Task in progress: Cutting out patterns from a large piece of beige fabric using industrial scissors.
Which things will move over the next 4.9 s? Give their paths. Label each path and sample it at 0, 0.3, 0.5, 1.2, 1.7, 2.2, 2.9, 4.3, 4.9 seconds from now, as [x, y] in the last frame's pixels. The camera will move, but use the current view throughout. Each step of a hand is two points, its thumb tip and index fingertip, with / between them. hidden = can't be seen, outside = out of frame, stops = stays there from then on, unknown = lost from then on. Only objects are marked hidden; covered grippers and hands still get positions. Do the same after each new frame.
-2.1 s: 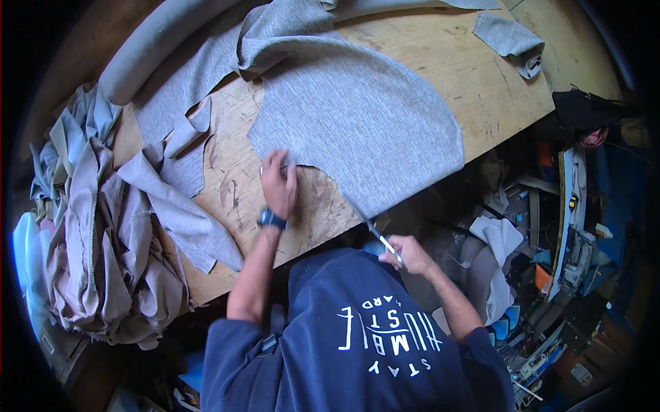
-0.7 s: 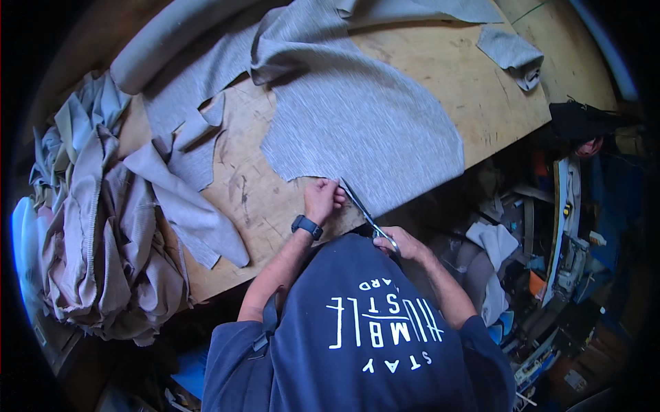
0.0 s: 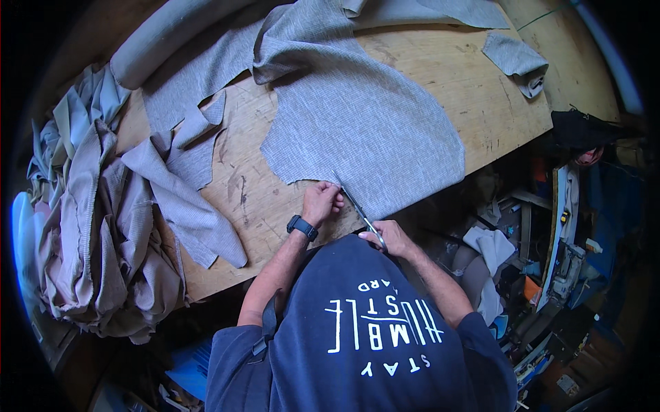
large metal scissors: [363, 217] [357, 207] [360, 211] [341, 181] [329, 163] [311, 131] [381, 215] [412, 216] [426, 177]
large grey-beige fabric piece: [361, 126] [360, 124] [359, 124] [359, 118] [359, 115] [363, 108] [375, 123] [307, 107] [321, 106]
small rounded fabric offcut: hidden hidden hidden hidden hidden [276, 152] [295, 241] [295, 255] [295, 255]
left hand: [337, 185]/[338, 191] [337, 186]/[338, 193] [335, 185]/[336, 193] [336, 191]/[339, 197] [340, 193]/[343, 198] [342, 193]/[344, 198] [263, 258]/[255, 252] [231, 72]/[254, 73] [329, 210]/[328, 220]
right hand: [361, 236]/[375, 241] [358, 229]/[373, 237] [357, 229]/[373, 235] [339, 201]/[351, 209] [324, 177]/[341, 188] [307, 147]/[325, 158] [371, 227]/[382, 232] [401, 228]/[401, 238] [423, 199]/[427, 199]

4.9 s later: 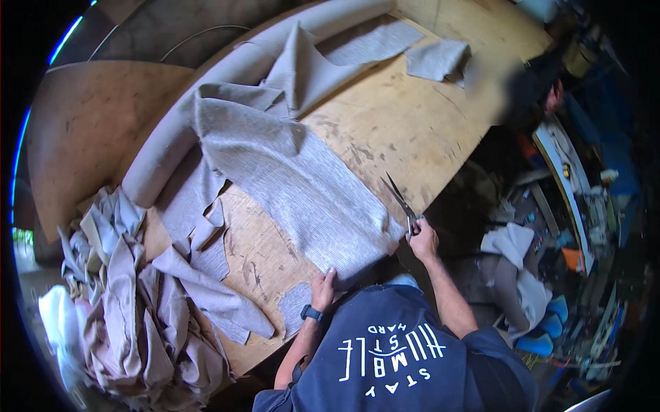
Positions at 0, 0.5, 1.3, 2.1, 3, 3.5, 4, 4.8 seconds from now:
large metal scissors: [406, 209] [388, 206] [342, 138] [396, 206] [388, 188] [427, 218] [412, 265] [393, 253]
large grey-beige fabric piece: [297, 187] [292, 214] [301, 198] [308, 217] [296, 218] [300, 224] stops
left hand: [332, 271]/[335, 280] [291, 285]/[297, 282] [257, 260]/[256, 257] [296, 293]/[276, 291] [247, 258]/[241, 261] [266, 271]/[248, 267] [298, 266]/[284, 257] unknown
right hand: [412, 230]/[416, 228] [390, 223]/[395, 218] [353, 146]/[352, 141] [406, 222]/[414, 213] [404, 202]/[404, 196] [423, 235]/[434, 235] [417, 285]/[425, 277] [397, 272]/[409, 269]

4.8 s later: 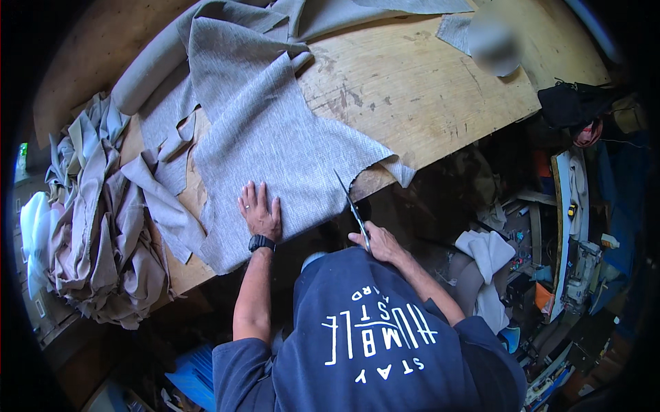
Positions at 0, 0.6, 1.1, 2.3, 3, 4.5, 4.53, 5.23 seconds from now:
large metal scissors: [356, 214] [398, 242] [387, 248] [366, 244] [363, 238] [360, 231] [359, 229] [357, 217]
large grey-beige fabric piece: [271, 157] [271, 159] [274, 161] [279, 174] [273, 166] stops
right hand: [351, 236]/[368, 237] [394, 268]/[403, 268] [384, 274]/[395, 272] [362, 271]/[375, 261] [360, 262]/[373, 255] [355, 255]/[374, 248] [354, 255]/[374, 247] [350, 233]/[365, 238]

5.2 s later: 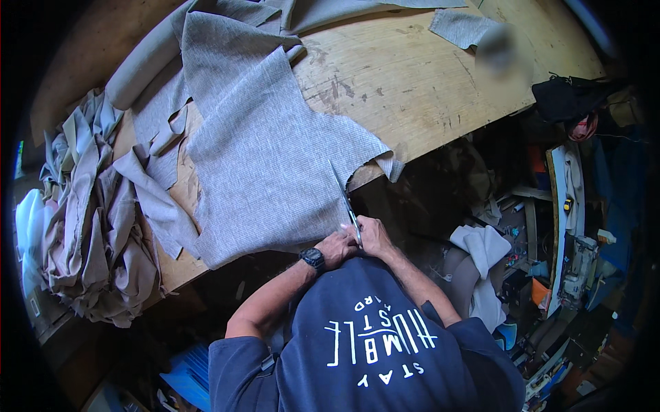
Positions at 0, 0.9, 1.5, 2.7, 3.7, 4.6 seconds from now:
large metal scissors: [350, 210] [340, 175] [333, 160] [454, 168] [372, 107] [390, 80]
large grey-beige fabric piece: [263, 154] [258, 141] [252, 140] [252, 132] [274, 121] [287, 131]
pointed fabric offcut: hidden [358, 144] [358, 144] [414, 182] hidden hidden
left hand: [350, 252]/[360, 247] [292, 188]/[279, 169] [292, 189]/[280, 171] [318, 154]/[297, 131] [230, 141]/[215, 126] [257, 15]/[257, 22]
right hand: [343, 226]/[358, 231] [333, 194]/[348, 204] [323, 176]/[340, 187] [442, 178]/[442, 192] [373, 136]/[389, 124] [375, 98]/[404, 90]

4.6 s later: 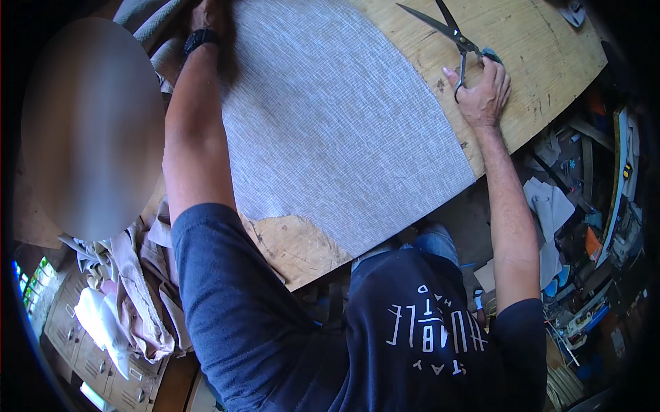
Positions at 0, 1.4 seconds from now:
large metal scissors: [461, 42] [385, 249]
left hand: outside [247, 203]/[243, 194]
right hand: [445, 70]/[482, 57] [385, 272]/[397, 267]

